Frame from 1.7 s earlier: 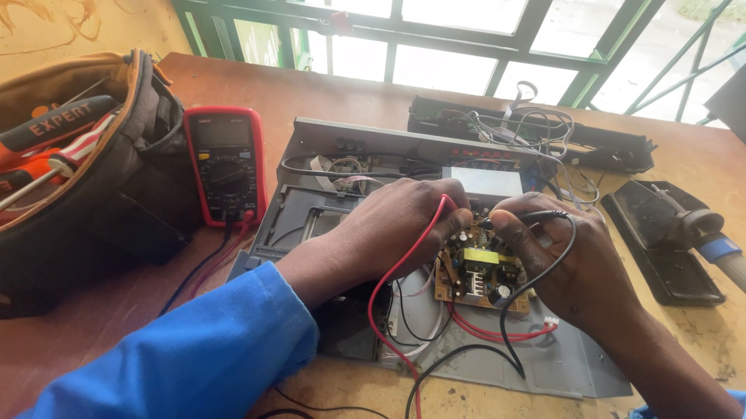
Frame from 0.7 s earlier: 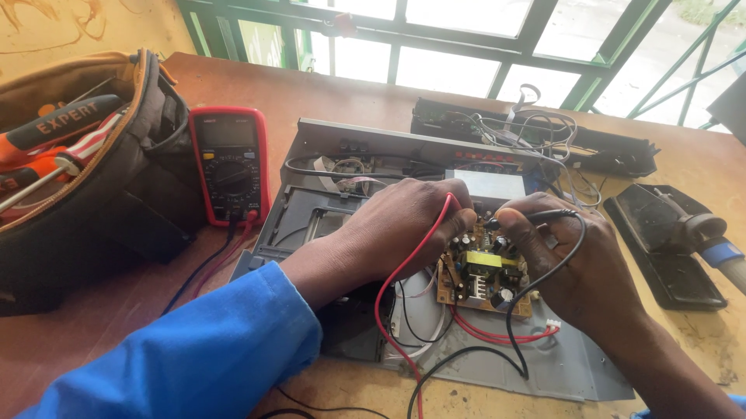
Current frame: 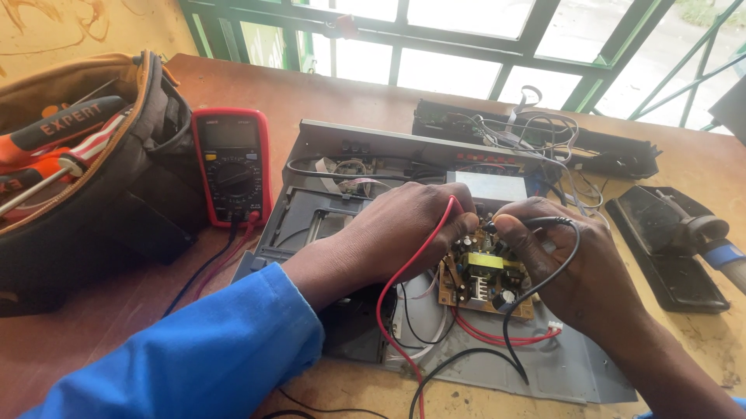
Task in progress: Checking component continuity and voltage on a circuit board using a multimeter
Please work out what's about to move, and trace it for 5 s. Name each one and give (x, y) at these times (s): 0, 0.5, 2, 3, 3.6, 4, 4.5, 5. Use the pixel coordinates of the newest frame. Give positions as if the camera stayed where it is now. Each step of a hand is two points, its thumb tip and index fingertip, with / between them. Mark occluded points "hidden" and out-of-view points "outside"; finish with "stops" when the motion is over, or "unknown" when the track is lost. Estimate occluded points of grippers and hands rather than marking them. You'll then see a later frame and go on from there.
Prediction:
red multimeter probe: (455, 203) (456, 203) (456, 205) (456, 203) (447, 187) (451, 201) stops
black multimeter probe: (521, 223) (521, 223) (522, 226) (577, 200) (548, 209) (541, 213) (519, 221) (527, 217)
left hand: (472, 221)/(460, 229) (471, 223)/(461, 230) (473, 222)/(462, 228) (471, 219)/(464, 227) (463, 206)/(451, 210) (462, 214)/(459, 219) (463, 215)/(466, 219) (462, 214)/(469, 220)
right hand: (500, 222)/(497, 230) (501, 221)/(497, 231) (501, 223)/(498, 233) (562, 182)/(543, 209) (544, 192)/(525, 215) (527, 201)/(518, 217) (510, 215)/(503, 225) (519, 205)/(507, 220)

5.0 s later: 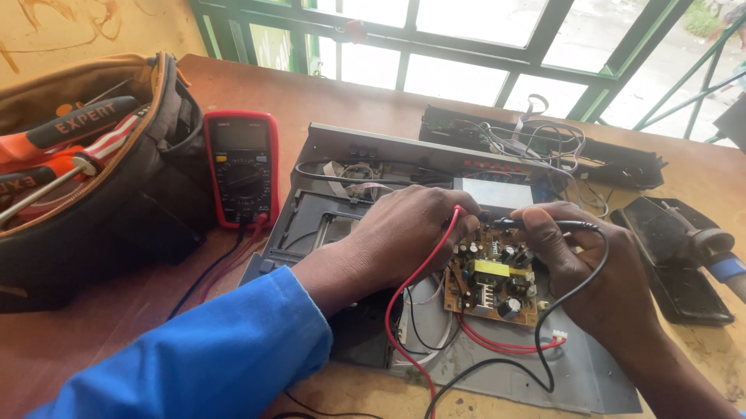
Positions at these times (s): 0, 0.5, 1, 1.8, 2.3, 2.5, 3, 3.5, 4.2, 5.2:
black multimeter probe: (534, 225) (515, 228) (516, 224) (519, 224) (532, 223) (524, 230) (527, 227) stops
left hand: (469, 221)/(476, 227) (467, 217)/(465, 232) (471, 218)/(475, 222) (470, 221)/(465, 237) (477, 220)/(466, 230) (475, 221)/(466, 232) (474, 217)/(463, 237) (474, 214)/(463, 234) (481, 209)/(464, 234) (479, 213)/(467, 229)
right hand: (527, 212)/(514, 228) (506, 235)/(484, 218) (516, 230)/(491, 208) (521, 229)/(491, 207) (530, 219)/(515, 219) (520, 229)/(510, 228) (525, 225)/(511, 224) (528, 221)/(507, 222) stops

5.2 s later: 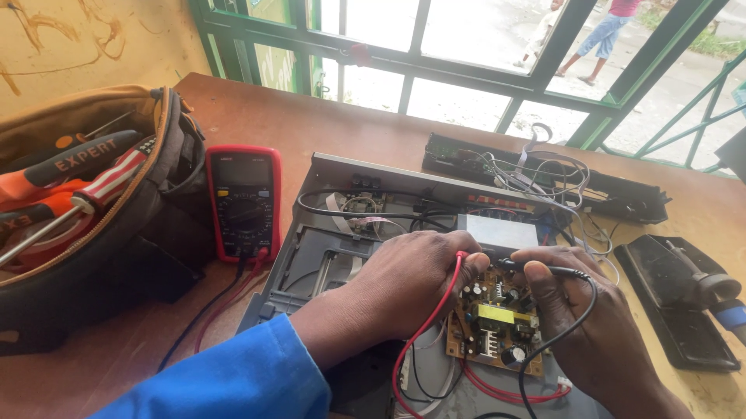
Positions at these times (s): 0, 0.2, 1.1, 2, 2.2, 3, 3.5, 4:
right hand: (535, 266)/(512, 263) (536, 265)/(514, 261) (533, 268)/(512, 262) (530, 270)/(512, 262) (529, 269)/(510, 268) (531, 269)/(507, 282) (529, 267)/(511, 261) (528, 271)/(508, 274)

